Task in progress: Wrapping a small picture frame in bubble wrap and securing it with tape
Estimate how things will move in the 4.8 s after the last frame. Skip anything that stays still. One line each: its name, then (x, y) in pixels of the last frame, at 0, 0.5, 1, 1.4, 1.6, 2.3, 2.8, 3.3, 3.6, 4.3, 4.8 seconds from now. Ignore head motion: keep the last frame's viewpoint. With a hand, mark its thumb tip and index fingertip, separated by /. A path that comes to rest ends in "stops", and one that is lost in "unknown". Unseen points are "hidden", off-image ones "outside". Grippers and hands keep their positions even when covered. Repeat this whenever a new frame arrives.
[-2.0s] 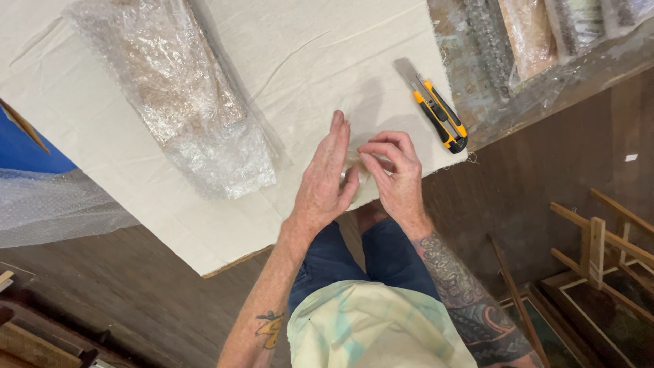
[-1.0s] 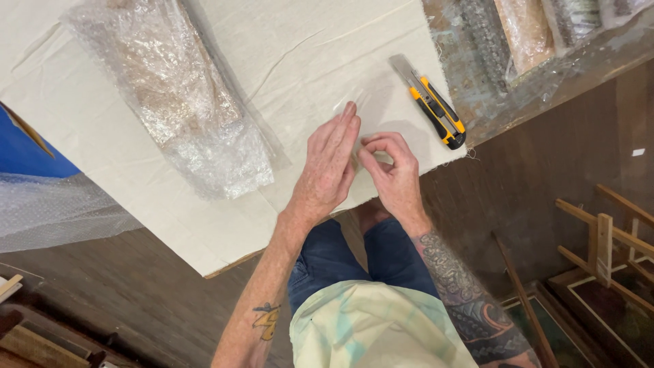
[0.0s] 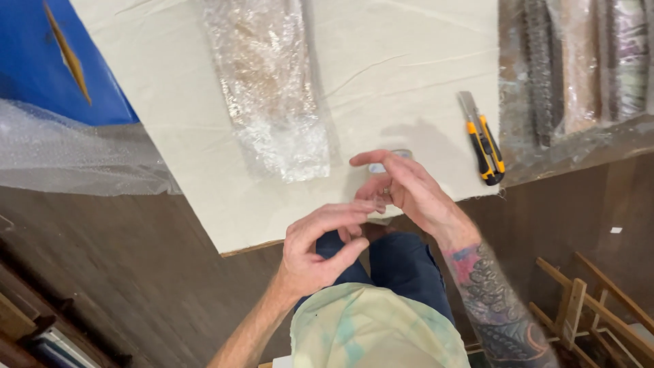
strip of clear tape: (376, 208) (348, 226) (338, 252) (327, 225) (339, 224) (359, 224) (367, 218) (497, 237) (491, 229) hidden hidden
left hand: (376, 241)/(369, 214) (337, 256)/(335, 235) (324, 268)/(320, 265) (301, 234)/(292, 219) (314, 230)/(303, 215) (344, 239)/(334, 225) (346, 236)/(339, 205) (398, 259)/(396, 238) (481, 252)/(475, 243) (472, 250)/(473, 248) (410, 172)/(402, 146)
right hand: (390, 158)/(357, 159) (339, 208)/(328, 191) (343, 202)/(331, 201) (328, 248)/(350, 214) (343, 234)/(360, 211) (371, 222)/(371, 210) (379, 219)/(381, 216) (512, 246)/(503, 249) (506, 241)/(495, 238) (521, 219)/(502, 211) (505, 166)/(488, 149)

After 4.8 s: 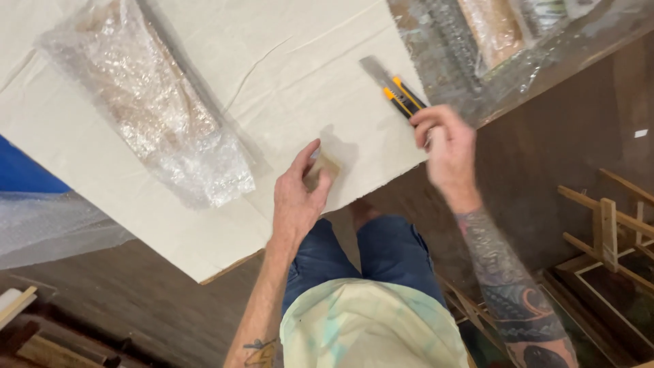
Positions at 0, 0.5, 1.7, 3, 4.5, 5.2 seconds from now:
roll of clear packing tape: (322, 171) (315, 179) (318, 180) (318, 178) (315, 178) (316, 184)
yellow and black utility knife: (401, 97) (405, 104) (405, 104) (414, 106) (350, 155) (356, 106)
left hand: (326, 169)/(315, 143) (320, 194)/(304, 152) (316, 156)/(318, 134) (317, 154)/(311, 129) (313, 153)/(316, 126) (312, 159)/(317, 128)
right hand: (430, 131)/(406, 119) (327, 166)/(327, 159) (433, 85)/(431, 59) (409, 127)/(420, 101) (358, 164)/(344, 142) (326, 134)/(344, 113)

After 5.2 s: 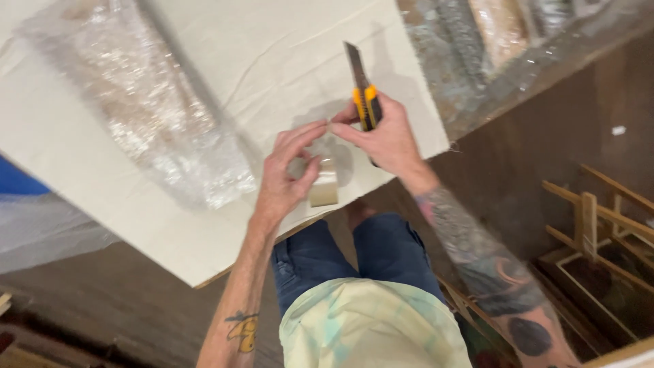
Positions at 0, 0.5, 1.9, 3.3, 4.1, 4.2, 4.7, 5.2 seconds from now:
roll of clear packing tape: (323, 184) (323, 182) (325, 178) (326, 172) (329, 168) stops
yellow and black utility knife: (366, 104) (449, 34) (351, 130) (376, 60) (371, 157) (371, 155) (366, 147) (395, 136)
left hand: (319, 158)/(327, 127) (316, 158)/(317, 124) (337, 189)/(295, 129) (336, 162)/(322, 123) (344, 152)/(340, 96) (344, 152)/(342, 97) (343, 152)/(346, 99) (340, 150)/(336, 91)
right hand: (335, 132)/(352, 111) (426, 36)/(444, 37) (326, 157)/(334, 137) (336, 98)/(357, 76) (375, 167)/(369, 147) (374, 165)/(368, 145) (372, 160)/(369, 142) (386, 144)/(379, 119)

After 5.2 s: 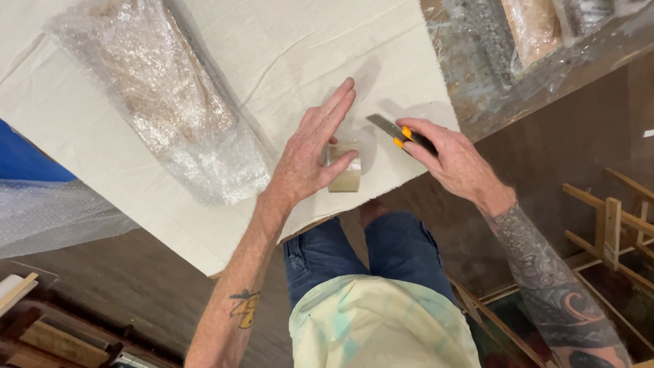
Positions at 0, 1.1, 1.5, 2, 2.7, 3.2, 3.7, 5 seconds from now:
roll of clear packing tape: (344, 168) (346, 162) (346, 158) (346, 159) (344, 167) (341, 174) (338, 181) (346, 181)
yellow and black utility knife: (413, 138) (399, 123) (399, 119) (413, 119) stops
strip of clear tape: hidden hidden hidden hidden hidden hidden (300, 130) (327, 134)
left hand: (356, 151)/(355, 93) (351, 131)/(329, 71) (340, 136)/(320, 79) (346, 152)/(303, 97) (354, 178)/(319, 125) (350, 190)/(316, 141) (348, 199)/(316, 152) (351, 197)/(330, 149)
right hand: (403, 145)/(397, 120) (395, 122)/(382, 103) (396, 120)/(384, 98) (364, 127)/(356, 118) (354, 158)/(347, 129) (363, 154)/(357, 132) (338, 193)/(336, 161) (323, 135)/(324, 118)

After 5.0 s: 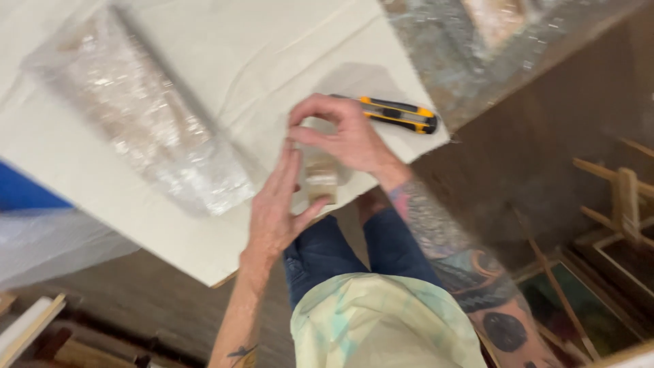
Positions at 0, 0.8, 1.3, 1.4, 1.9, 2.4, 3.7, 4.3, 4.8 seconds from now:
roll of clear packing tape: (321, 181) (336, 179) (335, 181) (334, 182) (322, 182) stops
strip of clear tape: (293, 137) (512, 109) (512, 74) (518, 65) hidden hidden hidden hidden hidden
left hand: (329, 196)/(299, 152) (328, 202)/(314, 150) (330, 206)/(309, 153) (332, 207)/(304, 154) (331, 203)/(293, 153) stops
right hand: (288, 138)/(287, 121) (520, 99)/(527, 103) (507, 87)/(519, 90) (508, 85)/(521, 85) (436, 140)/(435, 131) (328, 199)/(323, 167) (335, 195)/(326, 173) (333, 196)/(325, 173) (334, 184)/(323, 171)

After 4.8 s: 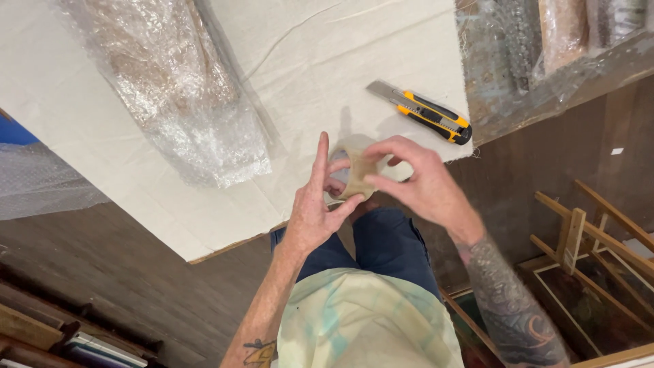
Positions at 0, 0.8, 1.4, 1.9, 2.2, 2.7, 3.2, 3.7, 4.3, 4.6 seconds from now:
roll of clear packing tape: (352, 175) (348, 173) (349, 170) (348, 168) (341, 163) (343, 161) stops
left hand: (360, 197)/(321, 135) (355, 196)/(332, 133) (354, 193)/(334, 130) (355, 183)/(347, 129) (359, 172)/(344, 122) (340, 140)/(342, 131) (341, 141)/(343, 136) (341, 131)/(338, 106) (348, 138)/(351, 119) (347, 138)/(351, 123)
right hand: (366, 179)/(358, 162) (359, 162)/(369, 159) (361, 163)/(350, 156) (361, 157)/(369, 158) (353, 152)/(349, 139) (355, 156)/(355, 124) (347, 161)/(356, 139) (354, 144)/(360, 128) (359, 137)/(363, 124) (362, 138)/(365, 130)

